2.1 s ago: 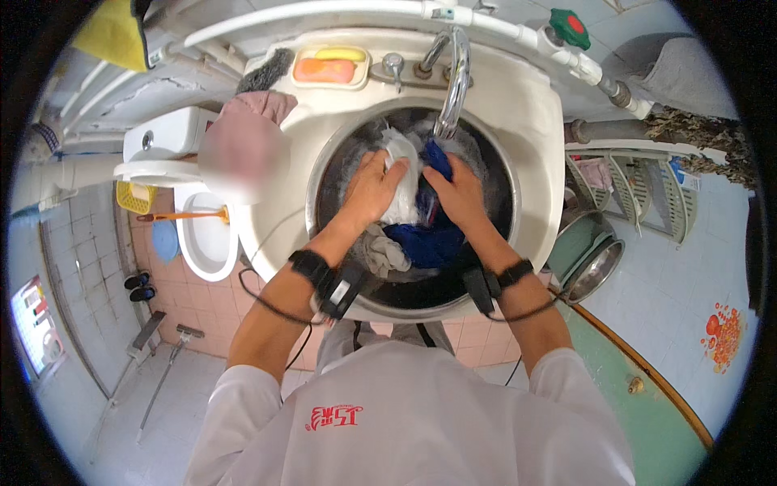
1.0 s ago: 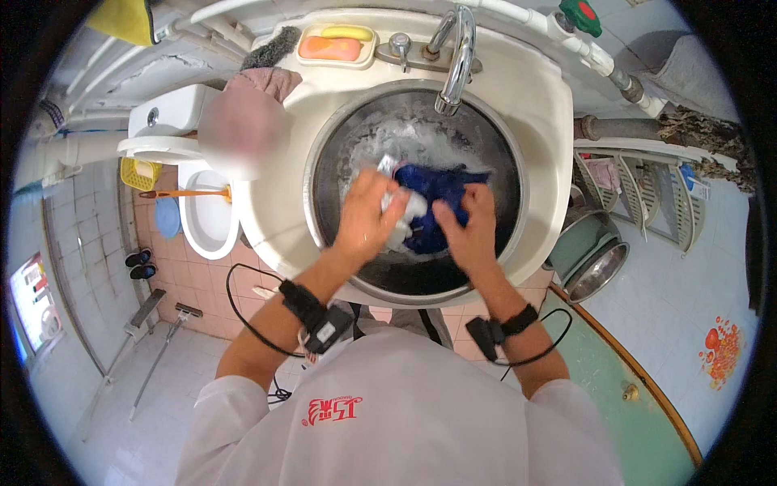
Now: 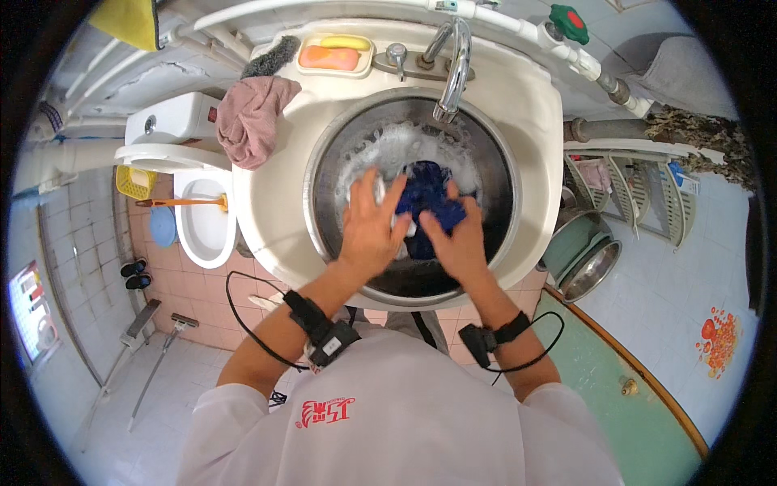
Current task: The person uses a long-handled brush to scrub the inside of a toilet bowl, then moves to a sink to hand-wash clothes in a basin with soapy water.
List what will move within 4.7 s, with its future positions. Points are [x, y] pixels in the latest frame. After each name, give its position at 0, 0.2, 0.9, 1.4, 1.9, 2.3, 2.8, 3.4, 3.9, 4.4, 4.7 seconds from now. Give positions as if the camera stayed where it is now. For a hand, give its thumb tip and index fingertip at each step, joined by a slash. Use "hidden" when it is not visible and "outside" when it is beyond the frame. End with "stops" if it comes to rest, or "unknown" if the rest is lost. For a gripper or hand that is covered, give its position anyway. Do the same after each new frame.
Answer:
dark blue garment: [429, 204] [429, 197] [436, 199] [435, 219] [439, 181] [431, 197] [433, 181] [530, 173] [427, 219] [418, 237] [419, 218]
white garment: [386, 207] [387, 210] [397, 217] [394, 233] [398, 209] [382, 209] [392, 198] [428, 255] [388, 183] [387, 203] [383, 210]
left hand: [405, 213]/[400, 179] [397, 221]/[393, 185] [403, 187]/[400, 159] [397, 200]/[387, 190] [404, 175]/[402, 155] [393, 220]/[390, 186] [400, 151]/[393, 144] [456, 216]/[459, 129] [372, 255]/[378, 209] [407, 181]/[391, 158] [397, 232]/[403, 193]
right hand: [425, 217]/[446, 184] [411, 220]/[432, 182] [432, 191]/[452, 173] [410, 199]/[422, 183] [425, 183]/[445, 153] [411, 222]/[420, 180] [413, 161]/[430, 148] [509, 200]/[508, 162] [420, 285]/[423, 243] [412, 178]/[425, 165] [413, 225]/[423, 188]

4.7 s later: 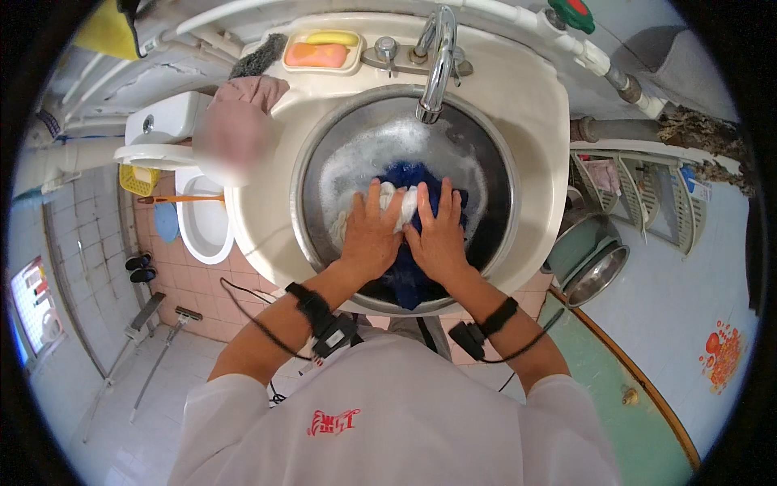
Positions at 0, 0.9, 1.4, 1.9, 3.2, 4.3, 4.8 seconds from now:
dark blue garment: [416, 219] [413, 219] [410, 208] [426, 208] [415, 205] [425, 193] [466, 206]
white garment: [379, 209] [367, 209] [373, 196] [376, 211] [374, 204] [370, 187] [373, 212]
left hand: [394, 231]/[400, 191] [379, 242]/[382, 205] [379, 160]/[369, 162] [394, 232]/[397, 187] [376, 158]/[374, 152] [371, 142]/[384, 142] [358, 174]/[386, 153]
right hand: [410, 225]/[421, 187] [409, 233]/[426, 191] [398, 135]/[408, 142] [419, 223]/[426, 183] [406, 140]/[411, 141] [422, 146]/[430, 136] [508, 193]/[492, 153]

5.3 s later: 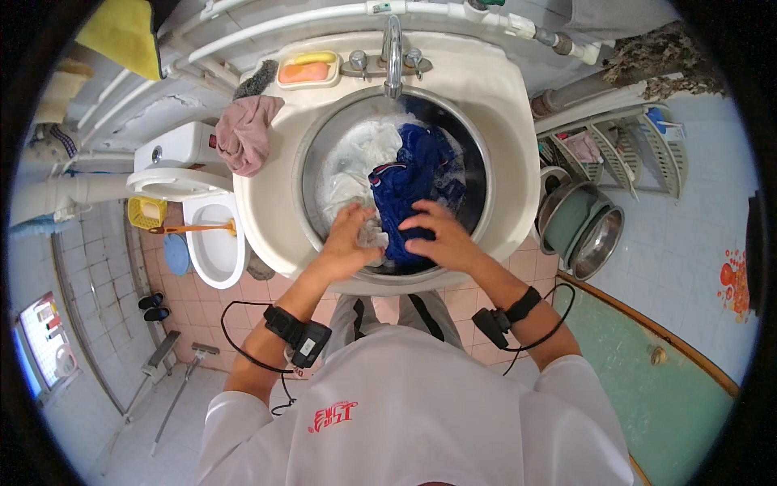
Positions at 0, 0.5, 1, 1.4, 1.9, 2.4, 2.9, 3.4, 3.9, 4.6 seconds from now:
dark blue garment: [408, 185] [402, 210] [408, 201] [405, 195] [411, 203] [398, 185] [436, 177] [419, 205] [456, 134] [431, 150]
white garment: [362, 176] [366, 206] [367, 194] [365, 185] [348, 202] [362, 187] [354, 210] stops
left hand: [381, 243]/[368, 206] [390, 168]/[380, 158] [388, 207]/[379, 189] [377, 151]/[368, 137] [389, 228]/[384, 188] [368, 152]/[357, 160] [404, 208]/[402, 167] [414, 202]/[442, 192] [442, 253]/[418, 140] [371, 147]/[370, 121]
right hand: [411, 240]/[408, 214] [398, 151]/[408, 165] [401, 204]/[403, 173] [406, 144]/[409, 132] [408, 217]/[405, 183] [402, 138]/[406, 140] [481, 122]/[459, 128] [409, 209]/[417, 163] [552, 99]/[503, 52] [521, 149]/[495, 132]

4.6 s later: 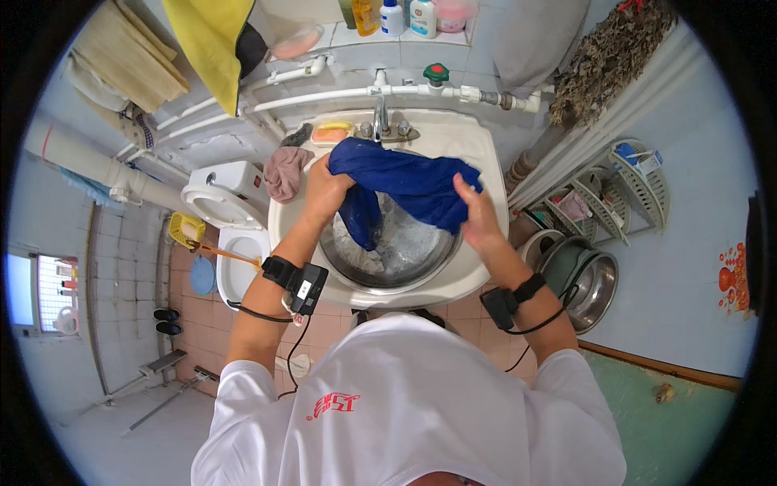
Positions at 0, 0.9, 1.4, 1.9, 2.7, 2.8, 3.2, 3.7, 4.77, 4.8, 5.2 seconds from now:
dark blue garment: [398, 180] [375, 211] [370, 225] [369, 211] [375, 214] [372, 212] [367, 212] [354, 229] [381, 214] [381, 217] [374, 237]
left hand: [359, 175]/[361, 160] [345, 203]/[364, 189] [334, 206]/[352, 201] [344, 202]/[352, 195] [336, 205]/[361, 207] [339, 201]/[362, 202] [356, 203]/[372, 200] [362, 206]/[375, 219] [366, 220]/[376, 219] [367, 222]/[376, 221] [374, 230]/[375, 233]
right hand: [458, 174]/[449, 170] [417, 188]/[387, 187] [387, 204]/[364, 214] [393, 200]/[382, 205] [388, 218]/[400, 204] [384, 218]/[394, 200] [371, 231]/[377, 218] [365, 256]/[362, 250] [379, 249]/[380, 247] [378, 252]/[379, 250] [368, 273]/[366, 269]

